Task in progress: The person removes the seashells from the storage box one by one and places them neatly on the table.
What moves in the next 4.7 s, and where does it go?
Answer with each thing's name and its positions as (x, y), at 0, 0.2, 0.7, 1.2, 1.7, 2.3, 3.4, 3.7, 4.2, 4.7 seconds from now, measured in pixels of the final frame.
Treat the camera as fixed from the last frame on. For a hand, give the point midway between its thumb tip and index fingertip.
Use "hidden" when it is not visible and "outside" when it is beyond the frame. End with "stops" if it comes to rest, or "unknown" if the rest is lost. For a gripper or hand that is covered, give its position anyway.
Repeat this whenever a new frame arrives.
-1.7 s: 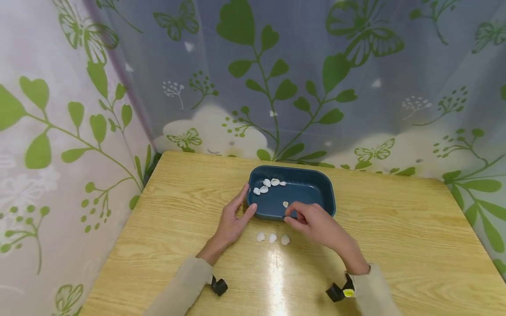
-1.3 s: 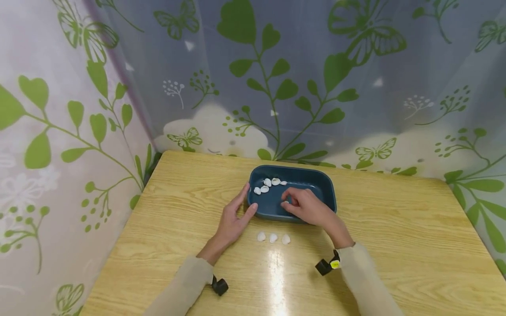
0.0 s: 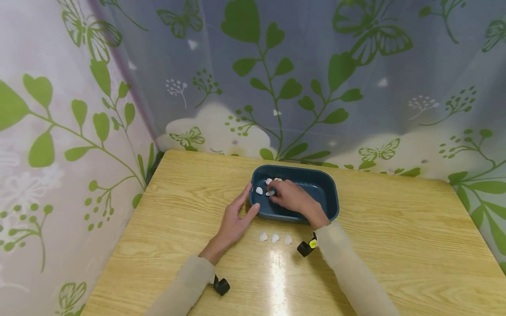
white seashell: (270, 193) (271, 196) (272, 202) (273, 200) (274, 200) (274, 199) (274, 199) (276, 198) (282, 203) (289, 218)
right hand: (268, 193) (269, 195) (270, 199) (271, 196) (273, 197) (274, 196) (274, 197) (276, 197) (281, 202) (289, 216)

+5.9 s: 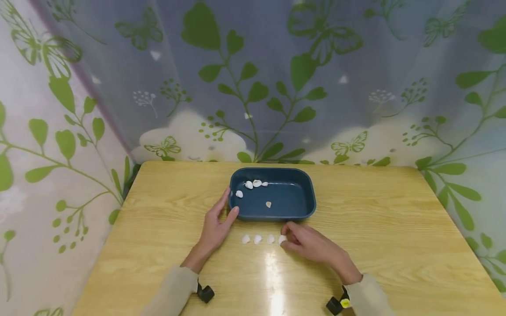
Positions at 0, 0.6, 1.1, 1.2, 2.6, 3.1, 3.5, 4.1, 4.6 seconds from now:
right hand: (281, 236) (281, 235) (282, 236) (282, 235) (263, 188) (254, 182) (250, 183) (251, 188) (250, 192)

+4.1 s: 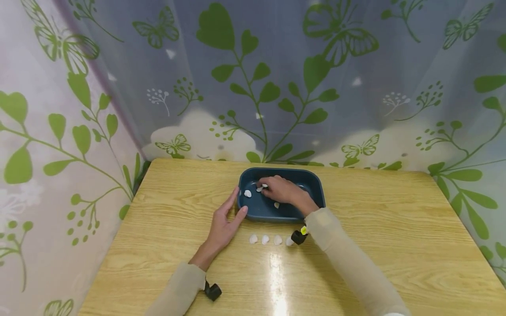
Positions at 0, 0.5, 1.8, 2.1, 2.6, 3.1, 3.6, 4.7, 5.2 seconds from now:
white seashell: (259, 189) (259, 194) (258, 196) (258, 199) (261, 200) (262, 200) (263, 202) stops
right hand: (259, 188) (259, 192) (259, 195) (258, 197) (260, 197) (261, 198) (263, 200) (264, 201) (268, 200)

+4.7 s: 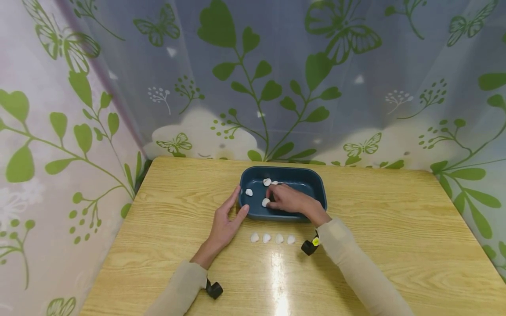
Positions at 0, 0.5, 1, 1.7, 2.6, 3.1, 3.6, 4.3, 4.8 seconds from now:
white seashell: (266, 202) (268, 200) (269, 206) (258, 236) (255, 253) stops
right hand: (266, 200) (269, 199) (269, 205) (260, 232) (256, 248) (257, 245) (267, 224) (266, 199) (267, 188)

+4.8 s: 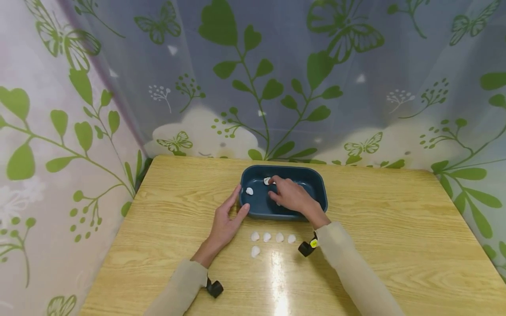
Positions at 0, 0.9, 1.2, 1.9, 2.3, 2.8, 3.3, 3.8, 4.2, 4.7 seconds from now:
white seashell: (267, 181) (267, 182) (268, 187) (266, 194) (266, 194) (266, 197) (267, 199) stops
right hand: (267, 187) (264, 185) (265, 188) (264, 193) (264, 192) (264, 195) (266, 196) stops

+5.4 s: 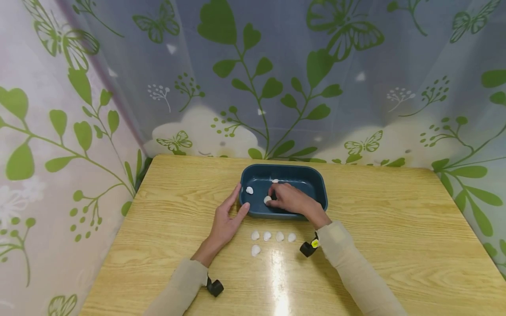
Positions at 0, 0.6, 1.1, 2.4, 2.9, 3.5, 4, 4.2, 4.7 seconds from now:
white seashell: (268, 200) (270, 200) (273, 200) (270, 247) stops
right hand: (266, 198) (269, 199) (272, 200) (269, 243) (269, 246) (266, 242) (266, 221) (268, 210) (262, 196)

